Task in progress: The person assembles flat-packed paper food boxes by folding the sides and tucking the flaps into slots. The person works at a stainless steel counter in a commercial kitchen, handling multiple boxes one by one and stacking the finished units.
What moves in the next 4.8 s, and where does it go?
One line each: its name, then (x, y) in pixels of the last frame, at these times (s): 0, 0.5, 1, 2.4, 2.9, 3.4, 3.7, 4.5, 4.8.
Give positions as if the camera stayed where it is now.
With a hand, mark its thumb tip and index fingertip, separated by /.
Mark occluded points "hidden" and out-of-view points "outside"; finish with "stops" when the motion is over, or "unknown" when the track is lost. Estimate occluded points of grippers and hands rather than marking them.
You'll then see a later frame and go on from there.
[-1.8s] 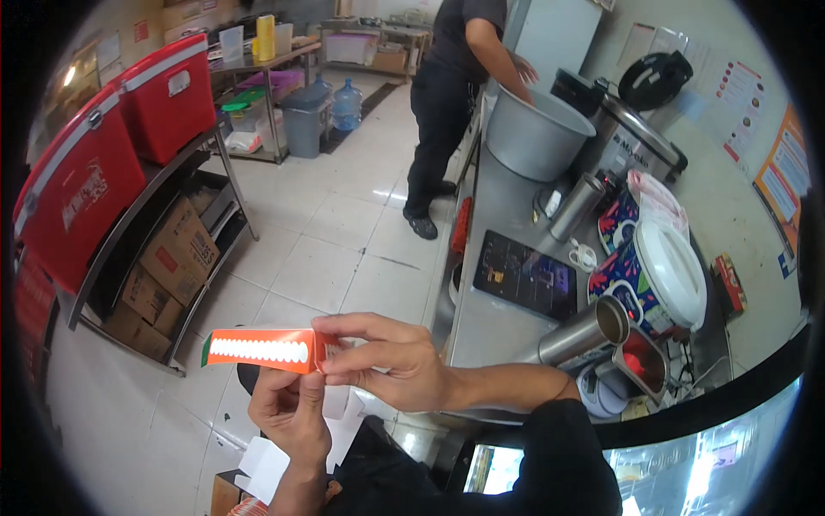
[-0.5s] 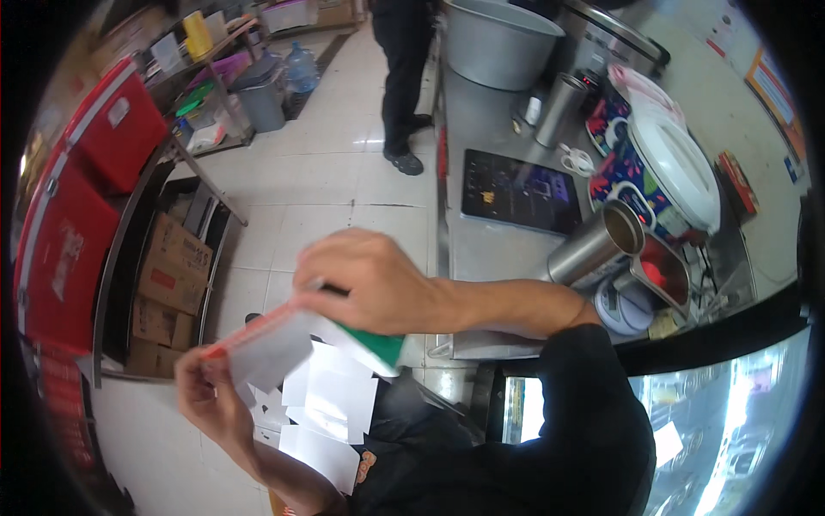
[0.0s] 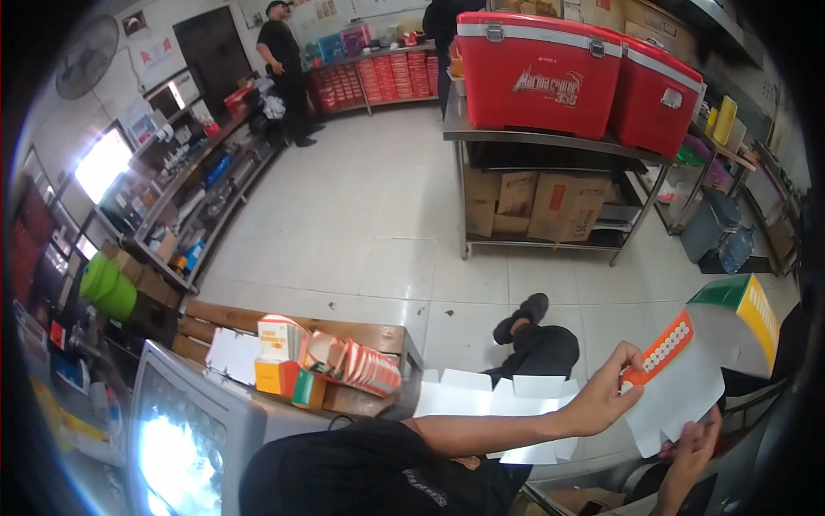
orange, green and yellow paper food box: (703, 355) (695, 351) (673, 354) (625, 369) (637, 376) (658, 404) (635, 444) (646, 452) (665, 418)
left hand: (640, 392)/(637, 373) (646, 457)/(665, 433) (654, 434)/(663, 424) (657, 430)/(665, 417) (656, 428)/(663, 424) (655, 435)/(665, 416) (628, 430)/(642, 420) (650, 432)/(648, 423) (642, 422)/(641, 412)
right hand: (693, 424)/(704, 406) (691, 417)/(679, 423) (681, 431)/(680, 430) (658, 445)/(662, 429) (659, 436)/(683, 411) (684, 435)/(691, 420) (672, 454)/(690, 433) (680, 461)/(681, 443) (659, 448)/(650, 433)

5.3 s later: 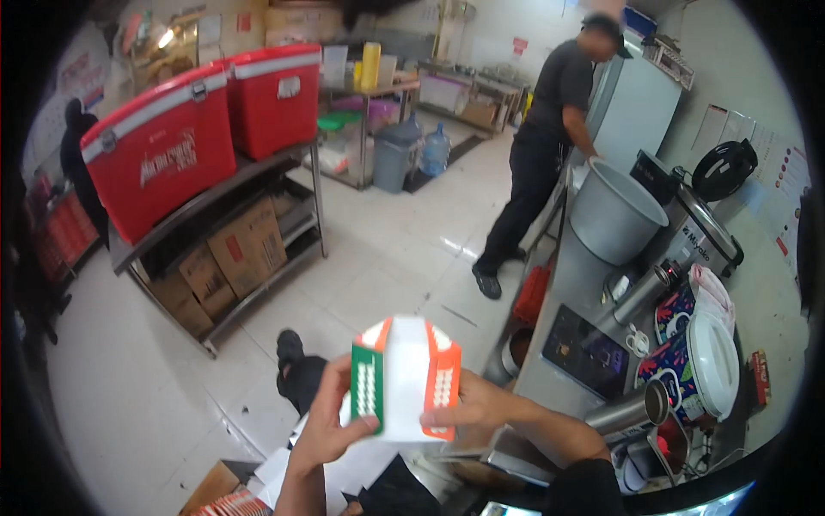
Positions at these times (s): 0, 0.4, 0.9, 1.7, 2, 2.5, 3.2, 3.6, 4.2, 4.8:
orange, green and yellow paper food box: (405, 381) (306, 375) (132, 389) outside outside outside outside outside outside hidden
pile of flat white box blanks: (329, 471) (329, 471) (329, 471) (329, 471) (329, 471) (329, 471) (329, 471) (305, 440) (295, 450) (342, 471)
left hand: (380, 425)/(362, 362) (307, 427)/(297, 360) (148, 415)/(127, 386) outside outside outside/(195, 515) outside outside (180, 502)/(175, 492) outside/(230, 500)
right hand: (422, 425)/(404, 385) (396, 438)/(379, 378) (424, 496)/(392, 467) (426, 483)/(389, 463) (419, 485)/(387, 462) (416, 483)/(387, 461) (410, 486)/(381, 465) (387, 482)/(360, 447) (306, 433)/(286, 411) (349, 443)/(340, 433)

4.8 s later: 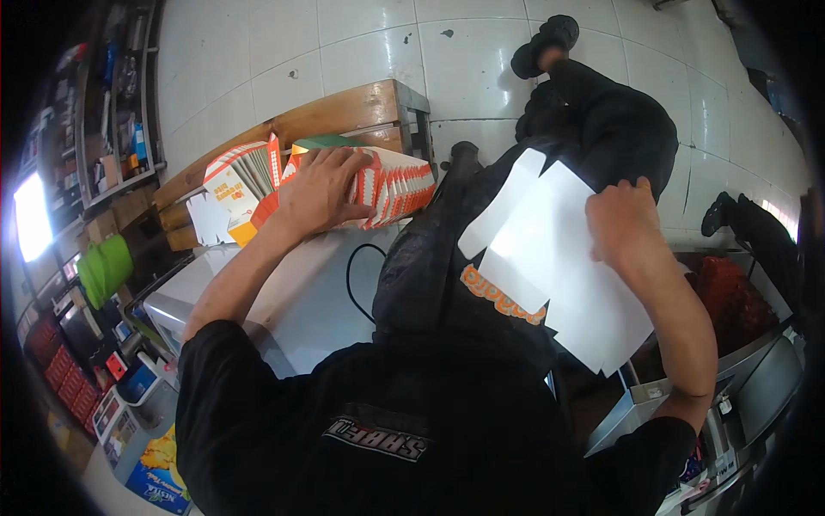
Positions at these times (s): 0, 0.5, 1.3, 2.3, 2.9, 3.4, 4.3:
nested stack of folded paper boxes: (380, 184) (371, 189) (364, 185) (350, 194) (347, 193) (352, 195) (344, 187)
pile of flat white box blanks: (561, 258) (561, 240) stops
left hand: (370, 211)/(366, 157) (374, 209)/(364, 160) (327, 208)/(340, 162) (313, 149)/(300, 118) (343, 198)/(323, 153) (309, 188)/(315, 159) (355, 181)/(359, 155)
right hand: (600, 243)/(604, 221) (400, 206)/(393, 184) (398, 210)/(400, 196) (390, 194)/(375, 162) (381, 192)/(372, 153) (379, 212)/(370, 189) (394, 222)/(376, 187)

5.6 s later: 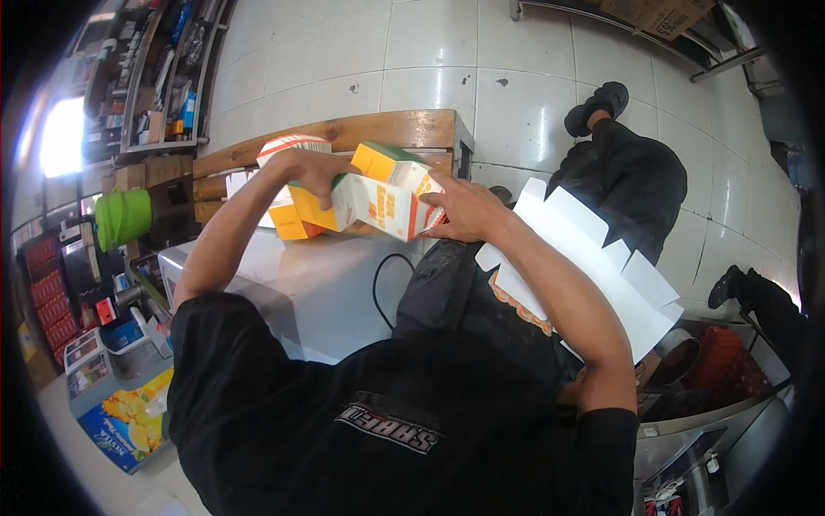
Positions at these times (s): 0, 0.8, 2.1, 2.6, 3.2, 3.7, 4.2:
nested stack of folded paper boxes: (389, 193) (394, 185) (408, 177) (407, 178) (417, 187) (387, 194) (391, 197)
left hand: (322, 211)/(360, 188) (384, 180)/(368, 133) (389, 170)/(369, 140) (386, 179)/(361, 137) (405, 187)/(384, 140) (368, 188)/(355, 140) (379, 173)/(361, 141)
right hand: (432, 232)/(430, 200) (426, 231)/(434, 191) (460, 187)/(456, 169) (460, 182)/(459, 171) (460, 183)/(457, 172) (456, 181)/(457, 173) (450, 185)/(457, 173)

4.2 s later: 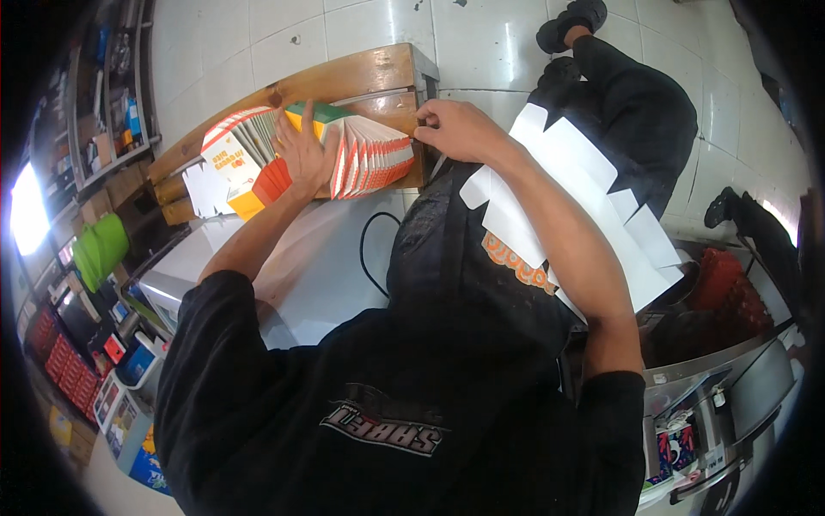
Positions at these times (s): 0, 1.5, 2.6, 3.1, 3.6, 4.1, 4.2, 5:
nested stack of folded paper boxes: (355, 152) (320, 206) stops
pile of flat white box blanks: (574, 206) (584, 237) (614, 286) stops
orange, green and yellow paper food box: hidden (572, 223) (607, 239) (641, 277) (768, 344) hidden hidden hidden
left hand: (335, 131)/(308, 101) (538, 135)/(538, 106) (569, 132)/(571, 104) (561, 115)/(566, 98) (707, 356)/(778, 349) (797, 285)/(803, 257) unknown
right hand: (418, 133)/(424, 116) (686, 253)/(702, 240) (654, 306)/(659, 305) (706, 359)/(711, 343) unknown

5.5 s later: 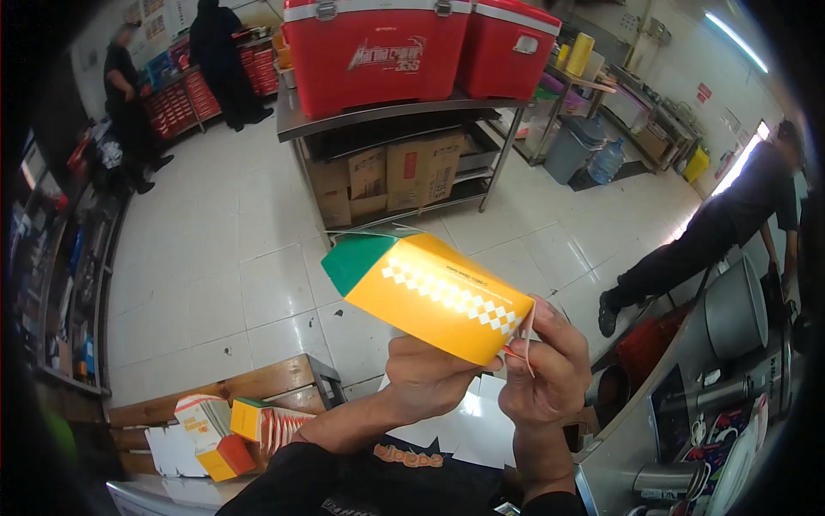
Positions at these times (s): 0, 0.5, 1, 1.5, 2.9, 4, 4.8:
orange, green and yellow paper food box: (432, 297) (451, 285) (419, 301) (487, 272) (550, 325) (563, 247) (416, 310)
left hand: (494, 354)/(499, 342) (494, 361)/(495, 360) (484, 352)/(473, 336) (386, 297)/(392, 288) (479, 319)/(485, 308) (492, 348)/(501, 341) (453, 309)/(440, 273)
right hand: (497, 356)/(515, 345) (505, 354)/(517, 351) (492, 367)/(484, 344) (548, 336)/(597, 274) (506, 356)/(521, 354) (546, 323)/(573, 278) (515, 344)/(534, 330)

